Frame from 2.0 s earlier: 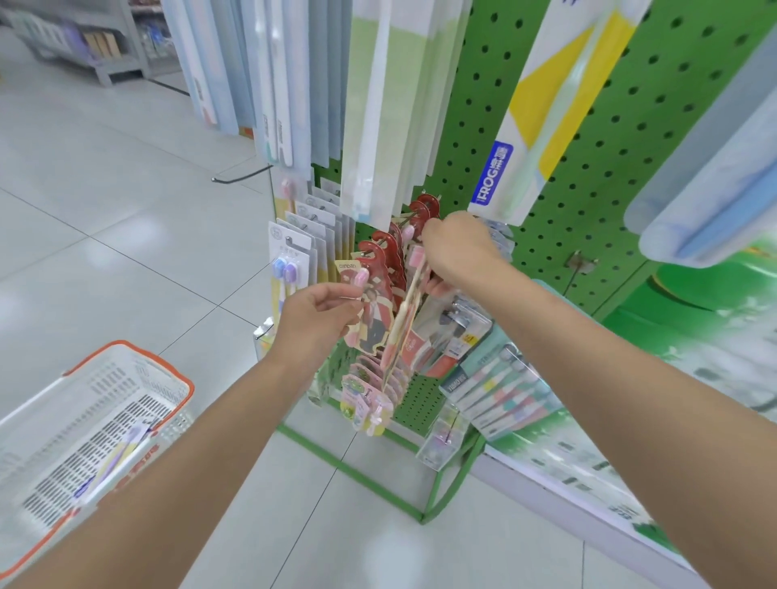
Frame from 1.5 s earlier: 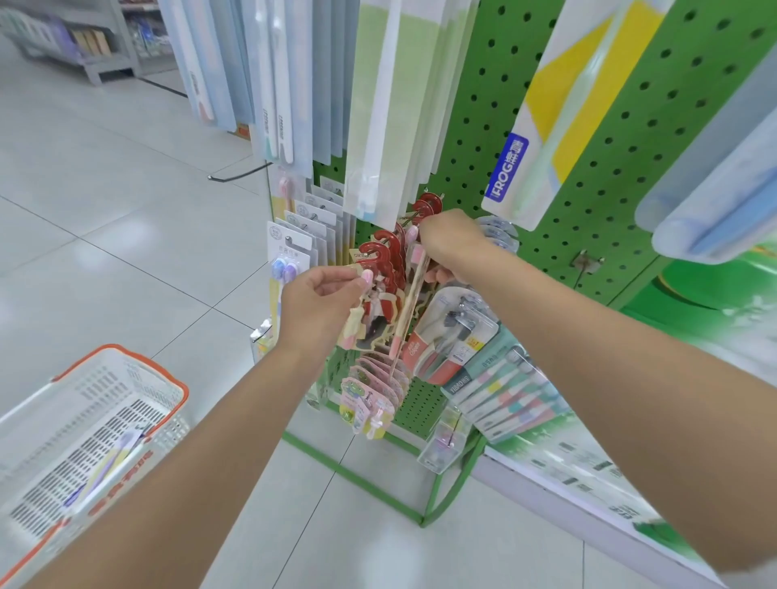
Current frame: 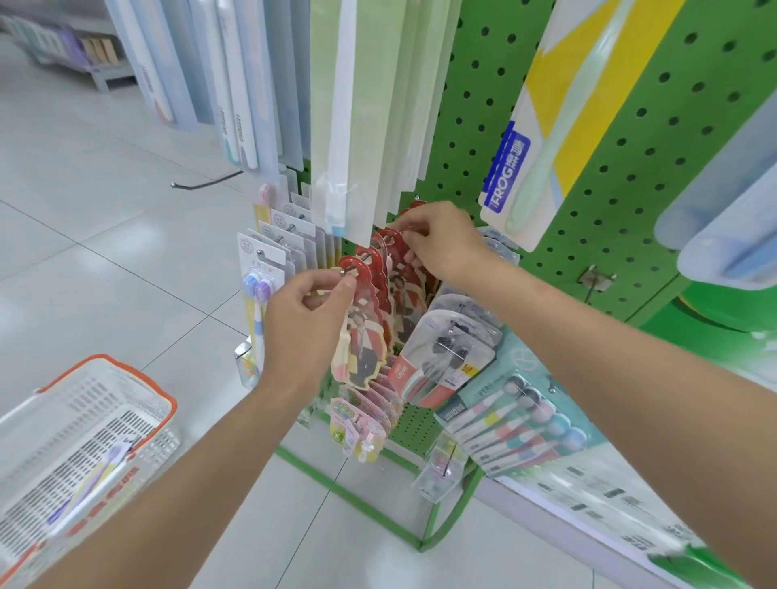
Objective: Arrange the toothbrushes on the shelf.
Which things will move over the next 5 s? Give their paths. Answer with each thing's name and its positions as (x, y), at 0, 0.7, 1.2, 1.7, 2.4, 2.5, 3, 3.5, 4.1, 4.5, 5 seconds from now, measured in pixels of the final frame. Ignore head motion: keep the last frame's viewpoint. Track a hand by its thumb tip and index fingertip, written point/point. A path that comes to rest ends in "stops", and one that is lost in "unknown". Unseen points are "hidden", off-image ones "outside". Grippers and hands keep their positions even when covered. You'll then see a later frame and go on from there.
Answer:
red and yellow toothbrush pack with pink brush: hidden (419, 262) (408, 283) (387, 340) (362, 426) (363, 428) (373, 442) (374, 452) (347, 485) (344, 485) (367, 464)
left hand: (349, 277)/(350, 278) (339, 271)/(346, 273) (339, 271)/(346, 272) (346, 300)/(358, 306) (357, 350)/(370, 357) (351, 354)/(365, 365) (348, 362)/(363, 372) (337, 372)/(346, 387) (309, 404)/(342, 430) (326, 412)/(350, 422) (400, 469)/(391, 395)
right hand: (410, 231)/(390, 228) (424, 220)/(415, 205) (412, 232)/(414, 246) (396, 292)/(411, 292) (404, 312)/(380, 303) (393, 325)/(382, 329) (379, 389)/(389, 432) (389, 471)/(398, 491) (361, 523)/(354, 519) (368, 485)/(372, 441) (419, 369)/(399, 381)

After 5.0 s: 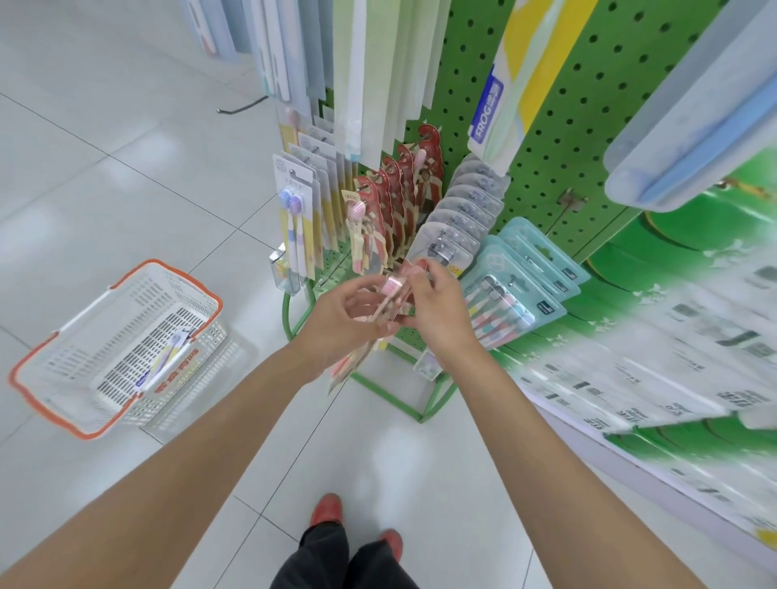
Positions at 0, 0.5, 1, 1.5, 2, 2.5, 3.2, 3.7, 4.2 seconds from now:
red and yellow toothbrush pack with pink brush: (374, 328) (399, 270) (409, 234) (419, 216) (418, 214) (417, 219) (420, 219) (421, 213) (424, 209)
left hand: (396, 332)/(392, 285) (363, 215)/(357, 214) (353, 198)/(356, 197) (354, 199)/(362, 199) (342, 204)/(354, 203) (333, 203)/(347, 201) (339, 176)/(353, 164) (362, 158)/(383, 161) (399, 157)/(407, 159)
right hand: (413, 267)/(399, 276) (428, 198)/(435, 217) (425, 160)/(431, 171) (427, 163)/(429, 168) (422, 166)/(408, 179) (426, 172)/(411, 165) (426, 171)/(428, 170) (427, 171)/(429, 171) (434, 171)/(440, 167)

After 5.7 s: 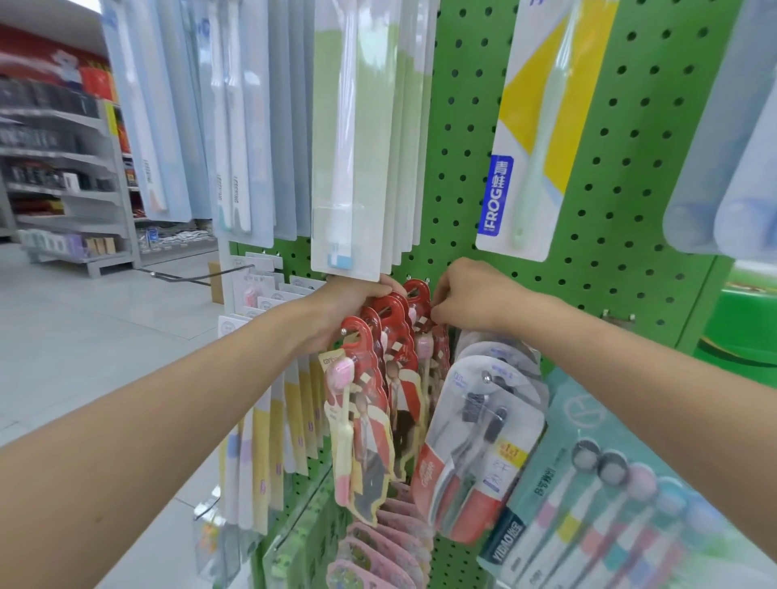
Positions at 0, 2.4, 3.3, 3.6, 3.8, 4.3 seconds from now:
red and yellow toothbrush pack with pink brush: hidden (422, 331) (416, 403) (400, 456) (387, 488) (387, 520)
left hand: (386, 292)/(408, 298) (386, 340)/(375, 337) (387, 367)/(341, 330) (365, 386)/(322, 348) (349, 404)/(305, 368) (341, 442)/(348, 424)
right hand: (434, 313)/(441, 310) (412, 281)/(426, 287) (420, 348)/(444, 343) (398, 366)/(414, 372) (373, 384)/(398, 394) (414, 389)/(391, 384)

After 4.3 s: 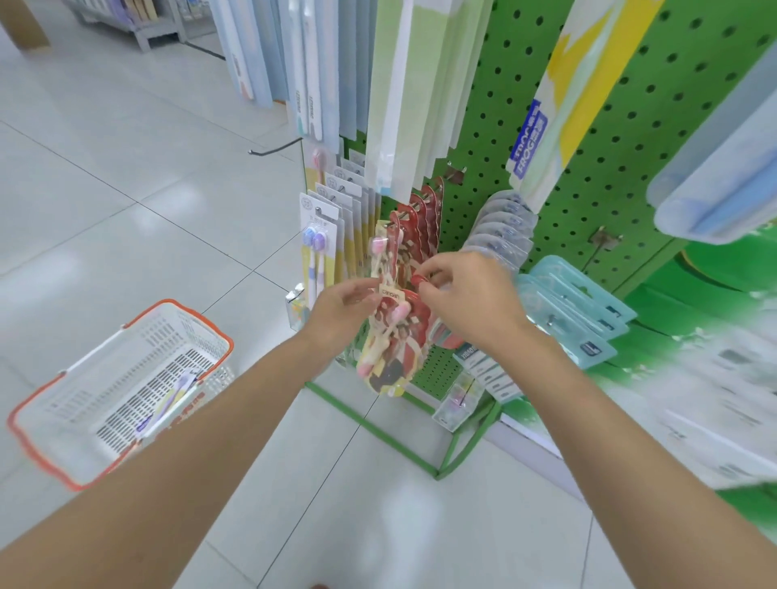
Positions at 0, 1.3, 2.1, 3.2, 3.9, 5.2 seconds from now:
red and yellow toothbrush pack with pink brush: (396, 338) (386, 380) (364, 382) (391, 372) (410, 307) (449, 248)
left hand: (377, 295)/(383, 284) (366, 326)/(371, 334) (340, 336)/(360, 339) (401, 342)/(401, 321) (392, 235)/(382, 226) (361, 229)/(374, 229)
right hand: (421, 280)/(409, 272) (402, 368)/(395, 380) (391, 437)/(384, 427) (426, 301)/(401, 320) (460, 236)/(445, 243) (472, 201)/(476, 191)

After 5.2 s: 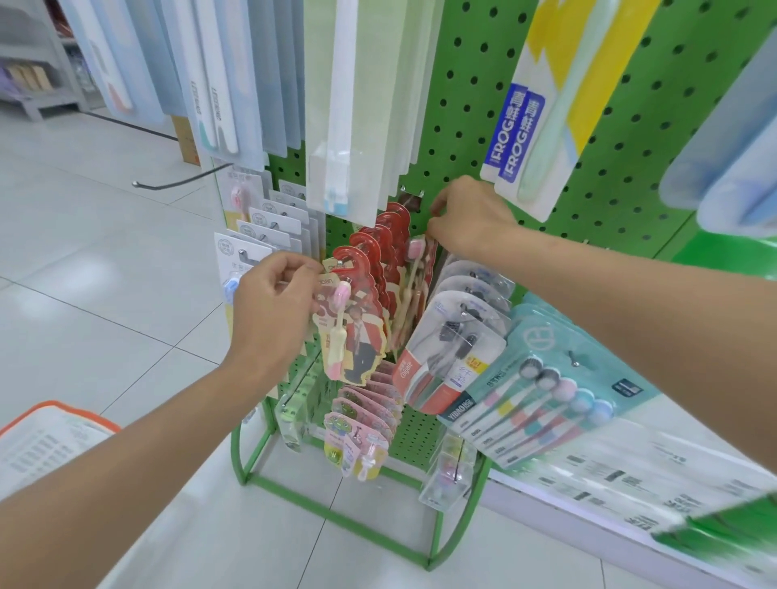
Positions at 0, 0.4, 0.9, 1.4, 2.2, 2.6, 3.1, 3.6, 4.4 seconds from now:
red and yellow toothbrush pack with pink brush: (416, 285) (420, 271) (415, 287) (417, 293) (426, 284) (424, 281) (420, 263) (416, 259) hidden
left hand: (305, 271)/(323, 269) (298, 271)/(316, 266) (309, 251)/(331, 241) (346, 213)/(367, 218) (405, 212)/(419, 203) (393, 218)/(405, 221) (389, 220)/(414, 218) (394, 215)/(406, 228) (372, 252)/(374, 243)
right hand: (438, 227)/(438, 217) (426, 215)/(423, 210) (414, 220)/(417, 221) (418, 221)/(420, 226) (428, 216)/(434, 221) (432, 215)/(439, 216) (418, 208)/(415, 205) (406, 204)/(396, 201) (396, 248)/(403, 233)

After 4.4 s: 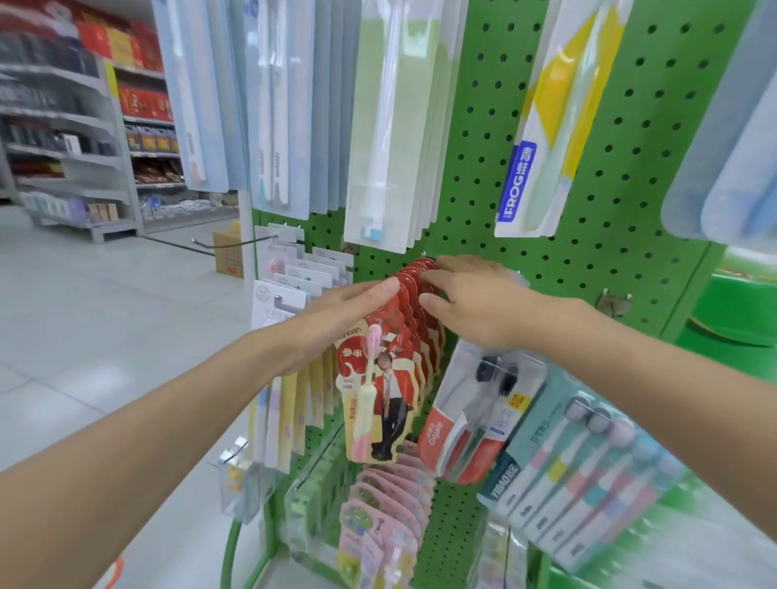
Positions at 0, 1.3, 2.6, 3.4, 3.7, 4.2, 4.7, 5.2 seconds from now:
red and white Colgate toothbrush twin pack: (482, 410) (482, 410) (448, 435) (335, 541) (296, 506) (287, 560) (370, 588) (446, 548)
left hand: (403, 283)/(401, 291) (373, 363)/(364, 355) (449, 358)/(454, 360) (253, 407)/(284, 419) (269, 376)/(309, 411) (208, 458)/(261, 461) (304, 424)/(384, 433) (458, 400)/(435, 369)
right hand: (422, 292)/(427, 285) (422, 341)/(423, 349) (567, 325)/(536, 310) (407, 557)/(381, 510) (349, 568)/(320, 486) outside (423, 481)/(424, 435) (493, 416)/(460, 433)

